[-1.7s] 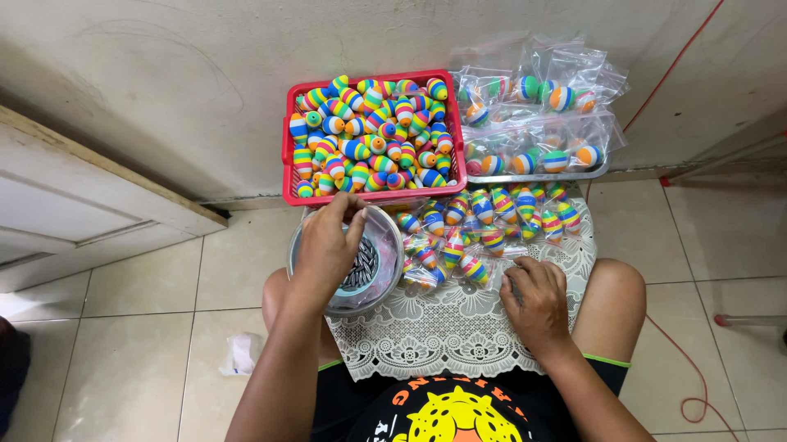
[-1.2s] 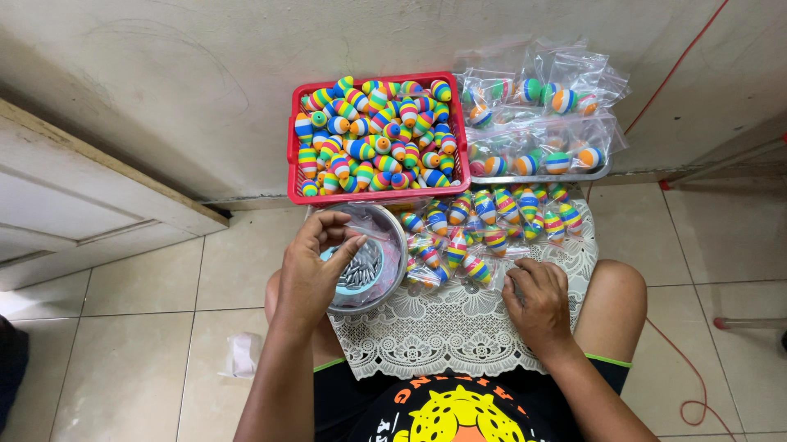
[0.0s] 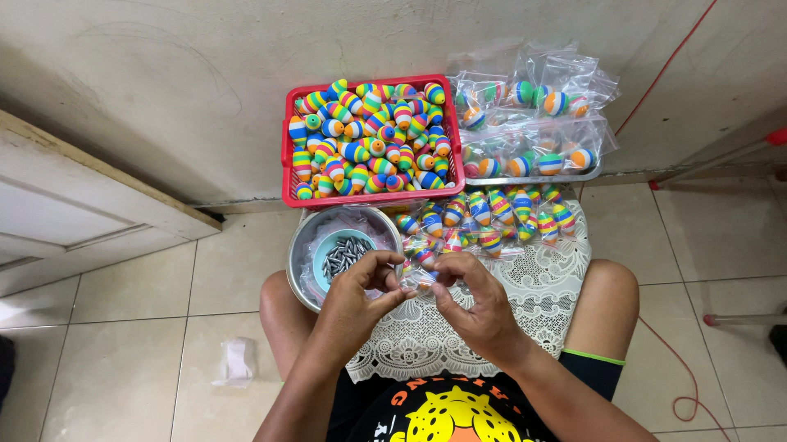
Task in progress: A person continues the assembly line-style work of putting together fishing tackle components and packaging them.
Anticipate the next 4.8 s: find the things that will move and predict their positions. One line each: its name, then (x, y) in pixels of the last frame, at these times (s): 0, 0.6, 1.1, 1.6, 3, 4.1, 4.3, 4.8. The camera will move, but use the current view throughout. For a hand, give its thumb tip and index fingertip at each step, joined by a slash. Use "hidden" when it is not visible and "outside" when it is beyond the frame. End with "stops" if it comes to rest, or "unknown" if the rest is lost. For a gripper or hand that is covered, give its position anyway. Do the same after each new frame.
small clear zip bag: (418, 275) (420, 307) (428, 314) (430, 309) (431, 304) (417, 306) stops
left hand: (415, 293)/(405, 265) (426, 333)/(425, 291) (432, 330)/(430, 293) (444, 327)/(432, 283) (449, 317)/(438, 281) (440, 322)/(426, 280) (441, 326)/(425, 282) (436, 325)/(420, 285)
right hand: (435, 288)/(434, 268) (430, 325)/(420, 313) (439, 342)/(440, 346) (451, 320)/(441, 325) (443, 333)/(437, 318) (468, 332)/(455, 305) (470, 333)/(458, 306) (472, 336)/(462, 314)

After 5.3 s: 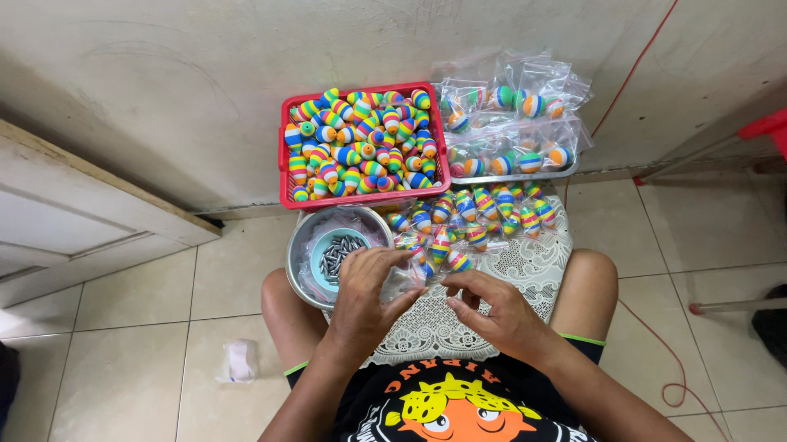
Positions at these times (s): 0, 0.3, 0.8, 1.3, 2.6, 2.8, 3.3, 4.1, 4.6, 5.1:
small clear zip bag: (403, 280) (414, 282) (400, 289) (374, 286) (384, 276) (388, 269) (403, 263) (412, 260) (415, 264) (413, 257)
striped fishing float with orange tip: hidden hidden hidden hidden (434, 203) (456, 225) (450, 239) (416, 259) (412, 268) (404, 260)
left hand: (425, 293)/(413, 256) (434, 295)/(427, 255) (423, 296)/(412, 269) (397, 298)/(378, 266) (405, 286)/(386, 256) (408, 279)/(387, 250) (424, 271)/(406, 236) (439, 268)/(425, 235) (431, 266)/(429, 239) (430, 270)/(416, 236)
right hand: (450, 306)/(442, 286) (439, 301)/(428, 275) (417, 319)/(409, 293) (389, 218)/(385, 192) (433, 210)/(437, 190) (459, 230)/(465, 211) (459, 247)/(469, 224) (423, 275)/(433, 254) (427, 264)/(424, 267) (438, 268)/(432, 270)

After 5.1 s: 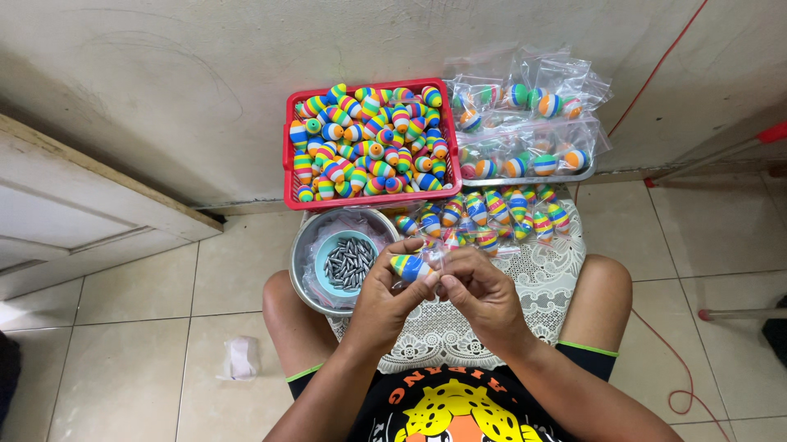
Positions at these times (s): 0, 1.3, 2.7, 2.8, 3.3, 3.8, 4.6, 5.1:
small clear zip bag: (419, 265) (425, 279) (430, 276) (429, 276) (433, 283) (432, 278) (422, 302) (451, 322)
striped fishing float with orange tip: (411, 268) (423, 283) (428, 281) (425, 281) (428, 291) (423, 283) (410, 303) (443, 322)
left hand: (438, 279)/(423, 243) (411, 266)/(432, 256) (435, 274)/(438, 275) (430, 268)/(435, 267) (435, 270)/(437, 269) (435, 268)/(437, 271) (413, 289)/(416, 293) (466, 325)/(462, 307)
right hand: (446, 277)/(439, 279) (450, 272)/(439, 274) (440, 285)/(440, 274) (441, 285)/(441, 280) (441, 281)/(438, 277) (439, 278)/(438, 280) (433, 325)/(437, 323) (461, 335)/(463, 339)

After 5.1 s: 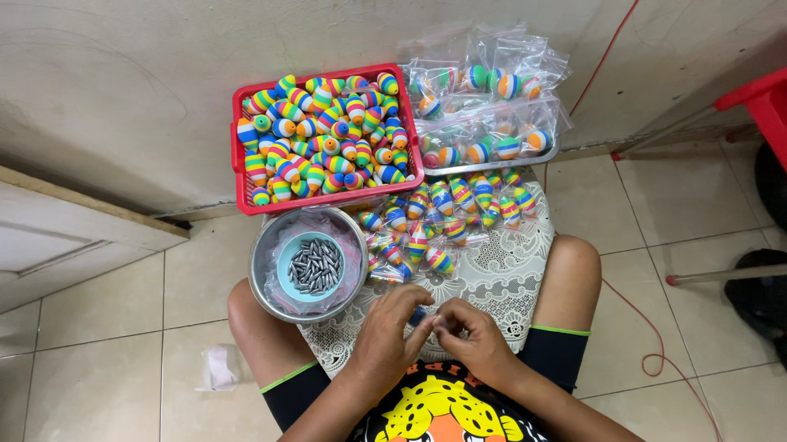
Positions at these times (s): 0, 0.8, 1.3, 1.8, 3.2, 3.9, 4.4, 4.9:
small clear zip bag: (424, 317) (394, 283) stops
striped fishing float with orange tip: (417, 317) (397, 282) stops
small clear zip bag: hidden hidden hidden hidden hidden (331, 240) (326, 239) (375, 259)
left hand: (438, 320)/(433, 302) (435, 318)/(429, 300) (438, 324)/(431, 296) (372, 301)/(376, 292) (356, 266)/(356, 253) (344, 255)/(344, 252) (303, 235)/(310, 235) (341, 262)/(354, 248)
right hand: (435, 329)/(437, 333) (460, 255)/(453, 245) (451, 274)/(446, 255) (451, 300)/(450, 279) (444, 314)/(443, 296) (444, 313)/(442, 297) (443, 308)/(439, 288) (404, 263)/(399, 259)

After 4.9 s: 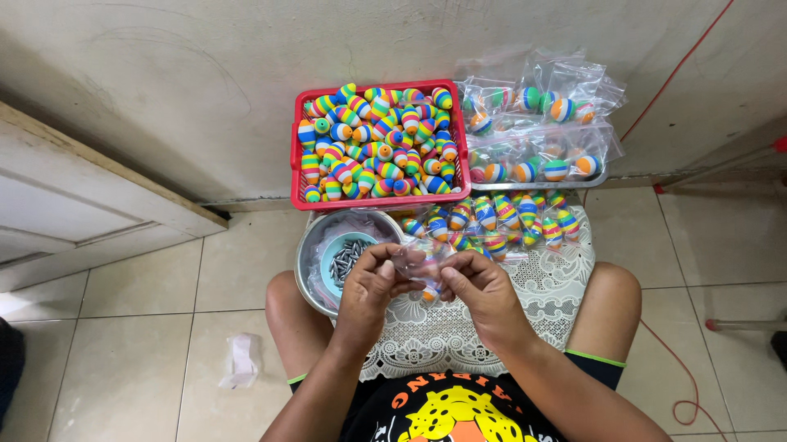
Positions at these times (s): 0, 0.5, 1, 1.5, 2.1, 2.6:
small clear zip bag: (421, 263) (433, 265) (439, 264) (463, 289) (411, 311) (408, 310)
left hand: (390, 262)/(401, 250) (410, 263)/(413, 262) (438, 291)/(413, 237) (464, 295)/(463, 269) (421, 344)/(410, 314) (413, 327)/(418, 317)
right hand: (447, 271)/(442, 266) (461, 262)/(457, 257) (466, 263)/(467, 281) (497, 263)/(476, 269) (474, 327)/(472, 327) (464, 330)/(463, 330)

